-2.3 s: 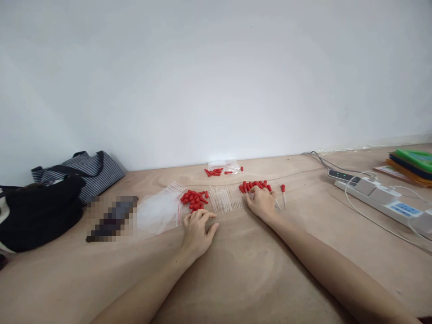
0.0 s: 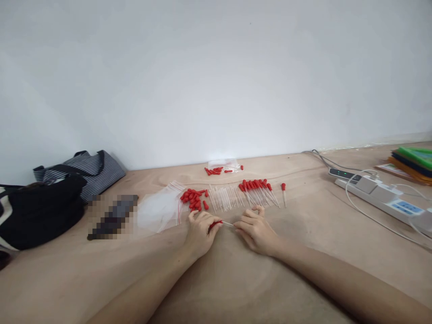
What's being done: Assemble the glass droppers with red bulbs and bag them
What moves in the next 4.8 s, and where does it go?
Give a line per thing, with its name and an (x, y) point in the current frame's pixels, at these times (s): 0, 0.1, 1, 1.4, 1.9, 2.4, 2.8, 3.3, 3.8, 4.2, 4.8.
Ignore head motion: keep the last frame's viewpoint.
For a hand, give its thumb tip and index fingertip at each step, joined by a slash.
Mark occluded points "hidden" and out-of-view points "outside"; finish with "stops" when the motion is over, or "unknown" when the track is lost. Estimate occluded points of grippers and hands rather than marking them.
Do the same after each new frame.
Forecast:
red rubber bulb: (217, 223) (217, 225) (219, 232) (219, 226) (273, 182) hidden hidden hidden hidden hidden hidden
clear glass dropper tube: (232, 225) (232, 226) (232, 229) (232, 225) (278, 191) hidden hidden hidden hidden hidden hidden
clear glass dropper tube: hidden hidden hidden hidden hidden hidden hidden hidden (241, 216) (237, 216) (231, 226)
left hand: (220, 223)/(222, 224) (220, 225)/(223, 226) (225, 231)/(226, 234) (224, 226)/(225, 228) (210, 219)/(212, 214) (207, 211)/(208, 208) (210, 205)/(209, 205) (215, 227)/(223, 225) (221, 224)/(224, 225) (218, 221)/(219, 222) (219, 223)/(222, 224)
right hand: (238, 229)/(235, 232) (240, 228)/(236, 231) (237, 226)/(238, 235) (236, 226)/(235, 228) (278, 191)/(277, 199) (268, 194)/(266, 195) (241, 192)/(244, 196) (244, 202)/(244, 204) (245, 220)/(242, 216) (241, 218)/(239, 220) (234, 227)/(235, 232)

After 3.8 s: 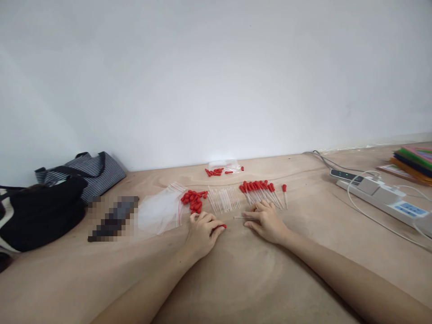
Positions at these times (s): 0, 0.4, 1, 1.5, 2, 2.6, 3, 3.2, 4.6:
red rubber bulb: (221, 227) (217, 222) (217, 225) (220, 231) (220, 233) (219, 218) (238, 187) stops
clear glass dropper tube: (242, 218) (238, 217) (232, 227) (234, 231) (234, 232) (234, 219) (243, 196) hidden hidden
red rubber bulb: hidden hidden hidden hidden hidden hidden hidden (194, 208) (219, 224)
left hand: (222, 226)/(225, 227) (219, 223)/(220, 223) (220, 225)/(223, 226) (223, 230)/(226, 232) (225, 234)/(227, 235) (219, 223)/(219, 214) (201, 213)/(199, 207) (198, 208)/(196, 207) (219, 224)/(222, 225)
right hand: (246, 222)/(243, 218) (242, 219)/(240, 222) (235, 229)/(236, 234) (238, 230)/(237, 235) (234, 229)/(236, 236) (242, 218)/(238, 220) (244, 193)/(244, 197) (244, 195)/(243, 199) (242, 224)/(238, 225)

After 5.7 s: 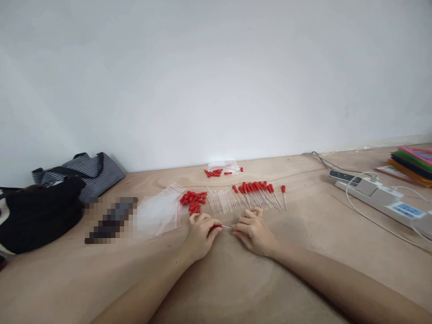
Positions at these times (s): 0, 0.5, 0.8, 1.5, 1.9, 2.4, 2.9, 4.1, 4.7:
red rubber bulb: hidden hidden hidden hidden hidden hidden (194, 212) (220, 228) (218, 228)
left hand: (219, 228)/(222, 229) (223, 232)/(224, 233) (224, 233)/(225, 235) (221, 229)/(224, 227) (223, 229)/(226, 230) (222, 227)/(225, 228) (200, 211)/(199, 207) (220, 229)/(223, 227) (219, 229)/(223, 227)
right hand: (233, 232)/(233, 235) (237, 228)/(234, 232) (235, 227)/(238, 236) (236, 228)/(237, 228) (236, 228)/(237, 231) (237, 224)/(237, 228) (242, 195)/(242, 197) (239, 196)/(241, 198) (247, 226)/(246, 227)

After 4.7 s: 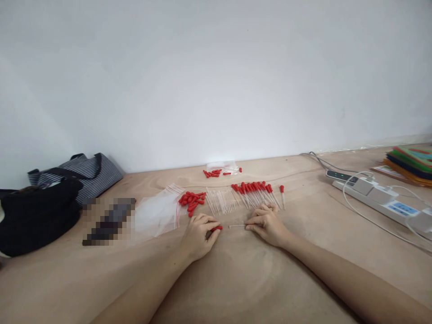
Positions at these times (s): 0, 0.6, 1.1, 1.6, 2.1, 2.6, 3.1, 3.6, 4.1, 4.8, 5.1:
red rubber bulb: (217, 229) (218, 225) (217, 222) (216, 227) (217, 231) (217, 231) (216, 232) (220, 229) (221, 217) hidden hidden
clear glass dropper tube: (238, 226) (235, 222) (231, 225) (229, 229) (230, 232) (231, 231) (230, 232) (232, 227) (234, 221) hidden hidden
left hand: (218, 230)/(222, 227) (219, 226)/(222, 227) (218, 225)/(221, 225) (219, 226)/(221, 227) (221, 232)/(222, 232) (220, 231)/(222, 232) (221, 232)/(222, 233) (226, 229)/(226, 229) (219, 226)/(220, 216) (195, 212)/(195, 206) (193, 211)/(194, 208)
right hand: (247, 226)/(245, 227) (241, 223)/(240, 225) (236, 226)/(233, 228) (234, 234)/(234, 237) (237, 231)/(236, 235) (241, 229)/(235, 233) (235, 231)/(236, 236) (234, 225)/(236, 234) (239, 221)/(239, 225) (249, 193)/(253, 196) (238, 197)/(240, 199)

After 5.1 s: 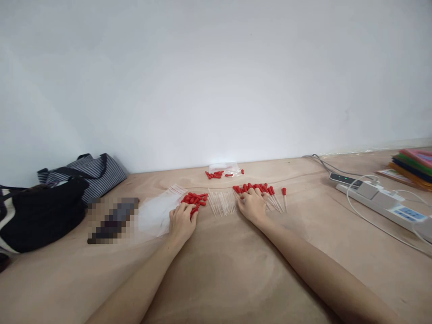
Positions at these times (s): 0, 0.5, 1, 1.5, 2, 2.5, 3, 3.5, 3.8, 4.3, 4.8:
red rubber bulb: hidden (194, 209) (196, 214) (221, 234) (218, 226) (219, 227) (217, 231) (218, 232) (218, 234) (219, 234) (222, 206)
clear glass dropper tube: hidden hidden (239, 219) (237, 226) (237, 224) (233, 227) (232, 231) (231, 232) (231, 233) (231, 233) (236, 212)
left hand: (195, 212)/(196, 208) (194, 212)/(196, 205) (200, 213)/(203, 208) (222, 235)/(226, 225) (219, 228)/(222, 228) (221, 229)/(223, 228) (221, 230)/(222, 232) (222, 232)/(222, 234) (223, 234)/(224, 235) (227, 235)/(225, 234) (214, 221)/(212, 211)
right hand: (240, 198)/(242, 200) (243, 198)/(243, 201) (250, 220)/(251, 223) (242, 228)/(241, 223) (241, 224)/(240, 228) (238, 228)/(238, 232) (236, 232)/(236, 236) (235, 232)/(235, 236) (234, 231)/(233, 236) (233, 231)/(231, 237) (244, 216)/(239, 215)

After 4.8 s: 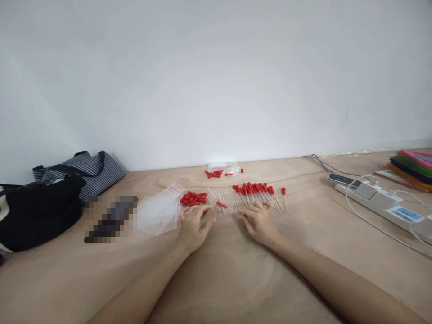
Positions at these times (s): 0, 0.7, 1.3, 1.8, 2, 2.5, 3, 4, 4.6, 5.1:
red rubber bulb: (205, 212) (202, 212) (202, 213) (214, 224) (217, 229) (218, 227) (217, 226) (218, 235) (216, 229) hidden
clear glass dropper tube: hidden hidden hidden (237, 220) (242, 229) (236, 224) (232, 227) (231, 234) (230, 228) hidden
left hand: (213, 220)/(212, 210) (201, 216)/(204, 212) (201, 216)/(204, 210) (211, 225)/(214, 220) (216, 232)/(220, 228) (219, 228)/(223, 228) (219, 228)/(222, 227) (223, 235)/(224, 237) (220, 229)/(221, 227) (198, 214)/(198, 208)
right hand: (243, 215)/(238, 215) (239, 200)/(239, 204) (236, 199)/(240, 200) (247, 218)/(247, 220) (250, 227)/(249, 226) (241, 223)/(240, 226) (238, 230)/(236, 232) (235, 232)/(235, 237) (238, 227)/(233, 229) (262, 197)/(261, 196)

